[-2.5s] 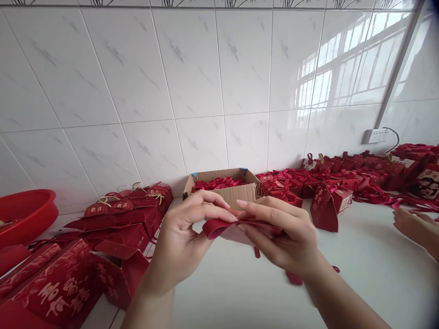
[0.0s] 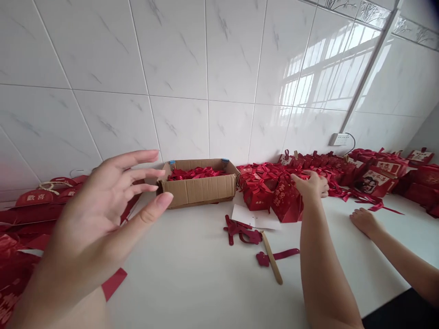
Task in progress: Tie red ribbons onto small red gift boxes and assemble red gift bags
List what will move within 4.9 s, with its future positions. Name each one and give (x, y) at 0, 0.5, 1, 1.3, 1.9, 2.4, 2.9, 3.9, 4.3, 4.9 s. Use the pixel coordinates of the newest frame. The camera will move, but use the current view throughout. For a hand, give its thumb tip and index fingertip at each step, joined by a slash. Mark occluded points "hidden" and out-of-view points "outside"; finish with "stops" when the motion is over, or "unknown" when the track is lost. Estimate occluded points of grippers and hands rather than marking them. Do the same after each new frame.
red floral gift box with gold characters: (287, 199) (277, 205) stops
red floral gift box with gold characters: (110, 281) (111, 278) (113, 274) (96, 267) (188, 229) (213, 228) (213, 222) (170, 215) (167, 218) (172, 222)
dark red ribbon strap: (285, 254) (285, 254) (285, 254) (285, 254) (285, 254) (285, 254) (285, 254) (285, 254) (268, 251) (249, 219)

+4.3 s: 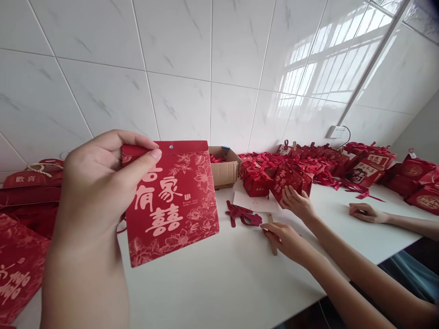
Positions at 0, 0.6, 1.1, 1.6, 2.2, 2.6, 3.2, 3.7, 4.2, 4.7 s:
red floral gift box with gold characters: (171, 201) (169, 205) (209, 189) (236, 178) (239, 179) (232, 191) (231, 190) (213, 206) (214, 208) (217, 207)
dark red ribbon strap: (269, 230) (258, 199) (245, 199) (239, 191) (242, 193) (230, 186) (185, 174) (186, 176) (204, 192) (211, 198)
left hand: (163, 156)/(156, 151) (162, 156)/(156, 152) (196, 185)/(201, 163) (220, 194)/(227, 183) (223, 198)/(238, 190) (238, 200)/(236, 177) (197, 174)/(194, 183) (177, 163)/(159, 134) (192, 170)/(198, 166) (202, 179)/(214, 181)
right hand: (267, 234)/(259, 231) (270, 193)/(268, 188) (256, 189)/(252, 191) (253, 182)/(241, 189) (249, 184)/(236, 192) (245, 175)/(249, 173) (237, 166)/(242, 168) (230, 204)/(231, 203) (236, 210)/(236, 208) (238, 208)/(239, 207)

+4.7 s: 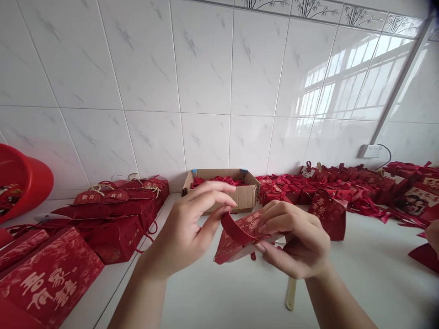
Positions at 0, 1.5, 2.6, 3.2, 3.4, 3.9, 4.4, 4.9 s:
red floral gift box with gold characters: (240, 239) (244, 247) (242, 239) (248, 241) (249, 241) (251, 231) (238, 195) (225, 191)
dark red ribbon strap: (235, 229) (238, 243) (237, 264) (238, 273) (237, 272) (245, 267) (245, 267) (245, 257)
left hand: (225, 209)/(236, 211) (237, 233)/(244, 236) unknown
right hand: (260, 242)/(261, 241) (265, 249)/(265, 244) (278, 263)/(267, 257) (283, 263)/(283, 266) (284, 259)/(285, 264) (284, 243)/(282, 249) (274, 223)/(269, 236) (268, 218)/(255, 221)

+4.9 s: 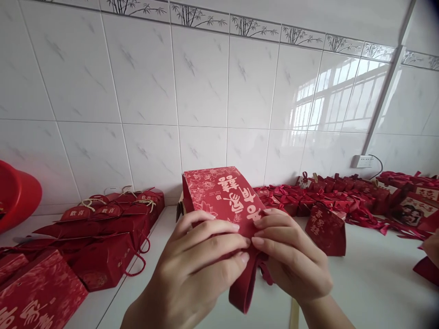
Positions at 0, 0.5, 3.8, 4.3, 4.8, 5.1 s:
red floral gift box with gold characters: (223, 206) (224, 206) (303, 217) stops
plain red gift box: hidden hidden hidden hidden (176, 314) (214, 247)
dark red ribbon strap: (244, 288) (247, 272) hidden hidden hidden hidden
left hand: (236, 257)/(255, 269) (229, 244)/(247, 259) unknown

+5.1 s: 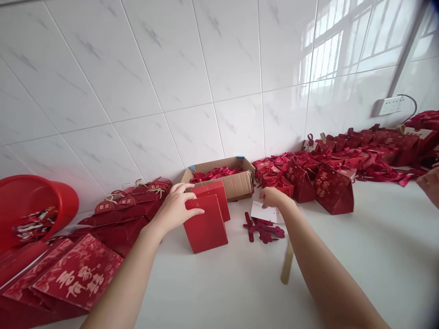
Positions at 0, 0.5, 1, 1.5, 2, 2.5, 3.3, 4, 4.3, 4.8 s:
plain red gift box: (206, 219) (213, 226) (215, 225) (214, 226) (212, 227) (212, 228) (211, 228) (212, 227) (212, 226) (204, 211)
white illustrated wedding card: (266, 212) (262, 207) (255, 218) (145, 202) (175, 228) (170, 228) (168, 230) (169, 231) (172, 229) (133, 219)
left hand: (205, 209)/(197, 207) (211, 210)/(210, 199) (212, 205)/(210, 206) (209, 212)/(213, 212) (205, 216)/(205, 209) (197, 217)/(203, 208) (204, 215)/(198, 219) (204, 215)/(199, 218) (205, 215)/(200, 219) (209, 185)/(211, 185)
right hand: (259, 203)/(260, 200) (257, 210)/(260, 205) (255, 207)/(256, 203) (242, 193)/(240, 194) (227, 214)/(221, 210) (215, 218)/(210, 215) (212, 220)/(211, 218) (212, 220)/(217, 214) (213, 221)/(218, 214) (218, 192)/(230, 192)

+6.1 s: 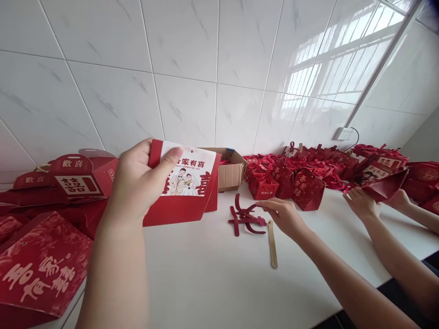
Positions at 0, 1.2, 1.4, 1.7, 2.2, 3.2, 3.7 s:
plain red gift box: (182, 189) (244, 236) (220, 207) (216, 199) (226, 201) (233, 192) (235, 191)
white illustrated wedding card: (187, 171) (256, 240) (231, 200) (227, 186) (237, 191) (244, 189) (248, 193)
dark red ribbon strap: (246, 207) (320, 230) (258, 211) (227, 208) (247, 190) (222, 219) (225, 226)
left hand: (184, 148)/(175, 155) (254, 228)/(247, 226) (227, 180)/(221, 184) (226, 168)/(214, 176) (240, 176)/(237, 179) (246, 180)/(246, 179) (250, 184)/(249, 184)
right hand: (266, 206)/(255, 207) (292, 191)/(291, 196) (283, 172)/(283, 159) (261, 192)/(265, 192) (254, 187)/(256, 187) (259, 187)/(263, 189) (261, 186)/(271, 185)

